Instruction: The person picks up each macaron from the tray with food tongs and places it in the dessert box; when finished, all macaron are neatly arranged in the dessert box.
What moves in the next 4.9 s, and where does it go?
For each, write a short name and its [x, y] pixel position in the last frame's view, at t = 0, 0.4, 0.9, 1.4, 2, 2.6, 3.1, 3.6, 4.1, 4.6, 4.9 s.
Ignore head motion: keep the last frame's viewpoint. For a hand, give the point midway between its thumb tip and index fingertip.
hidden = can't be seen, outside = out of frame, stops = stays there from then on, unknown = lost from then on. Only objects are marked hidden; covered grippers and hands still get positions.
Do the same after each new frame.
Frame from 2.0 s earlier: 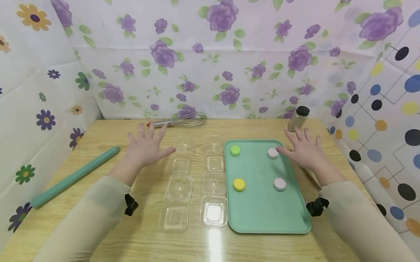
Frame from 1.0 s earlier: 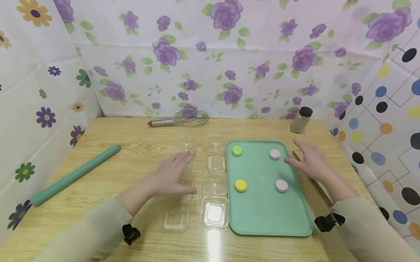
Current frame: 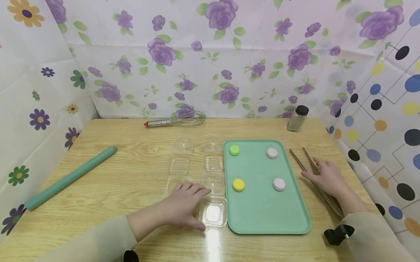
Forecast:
metal food tongs: [318, 183] [317, 182] [317, 181] [313, 172] [312, 176] [319, 188] [318, 189] [299, 190] [270, 197] [259, 202] [259, 203]
pale pink macaron: [279, 184] [279, 184] [279, 184] [279, 184] [279, 184] [279, 184] [278, 184] [256, 188] [227, 202] [217, 209] [216, 211]
right hand: [303, 164] [302, 165] [303, 165] [298, 163] [288, 171] [294, 186] [292, 188] [273, 191] [246, 201] [235, 207] [234, 209]

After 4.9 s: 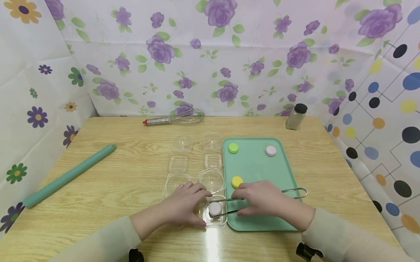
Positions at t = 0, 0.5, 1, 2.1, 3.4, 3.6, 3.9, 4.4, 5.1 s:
metal food tongs: [258, 200] [258, 201] [260, 202] [288, 173] [306, 162] [306, 162] [304, 161] [280, 161] [251, 173]
pale pink macaron: [271, 151] [271, 151] [271, 151] [271, 151] [271, 151] [271, 150] [266, 149] [240, 154] [210, 175]
left hand: [207, 208] [206, 208] [207, 208] [185, 206] [170, 211] stops
right hand: [233, 206] [233, 207] [235, 206] [262, 171] [281, 157] [281, 157] [278, 155] [254, 159] [226, 176]

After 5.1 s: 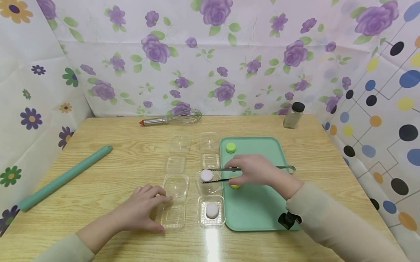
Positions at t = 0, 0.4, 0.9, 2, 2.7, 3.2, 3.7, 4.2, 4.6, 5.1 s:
metal food tongs: [248, 172] [228, 182] [215, 194] [220, 192] [271, 175] [278, 178] [278, 180] [277, 181] [278, 180] [275, 170]
pale pink macaron: [207, 175] [186, 190] [174, 209] [173, 214] stops
yellow macaron: [235, 183] [235, 183] [235, 183] [235, 183] [235, 183] [235, 183] [235, 183] [235, 181] [236, 179] [233, 166]
left hand: [167, 212] [168, 212] [168, 212] [169, 211] [183, 181] [194, 165] [201, 155] [206, 154] stops
right hand: [223, 176] [205, 188] [193, 204] [197, 200] [244, 176] [252, 179] [252, 181] [252, 183] [252, 181] [249, 170]

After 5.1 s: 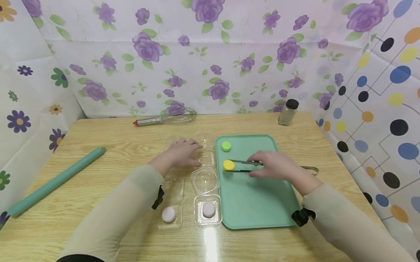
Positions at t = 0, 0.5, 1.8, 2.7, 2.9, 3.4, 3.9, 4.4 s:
metal food tongs: [270, 168] [252, 156] [243, 154] [265, 149] [267, 149] [264, 150] [262, 152] [261, 147]
yellow macaron: [228, 165] [213, 154] [206, 157] stops
left hand: [200, 155] [200, 155] [200, 154] [172, 154] [166, 156] unknown
right hand: [245, 169] [229, 157] [221, 157] [240, 149] [241, 148] [240, 149] [239, 150] [237, 146]

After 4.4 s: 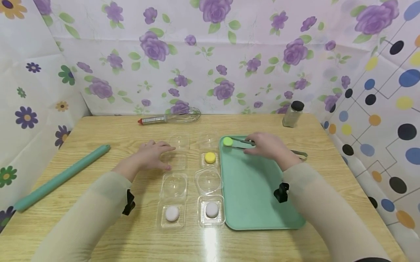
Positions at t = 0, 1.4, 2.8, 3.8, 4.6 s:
metal food tongs: [266, 148] [215, 154] [214, 155] [257, 155] [298, 160]
green macaron: [228, 141] [179, 157] [176, 159] stops
right hand: [242, 146] [194, 157] [194, 157] [232, 152] [277, 150]

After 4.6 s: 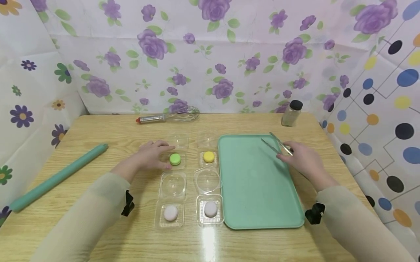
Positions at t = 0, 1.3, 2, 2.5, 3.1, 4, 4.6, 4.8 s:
metal food tongs: [297, 159] [311, 176] stops
clear plastic dome lid: [208, 140] [208, 140] [208, 140] [208, 140] [209, 140] [211, 129] [210, 133] [209, 135]
left hand: [172, 156] [172, 156] [183, 143] [195, 138] [199, 137] [200, 131] stops
right hand: [275, 149] [292, 154] [253, 142] [228, 136] [215, 135] [216, 125] stops

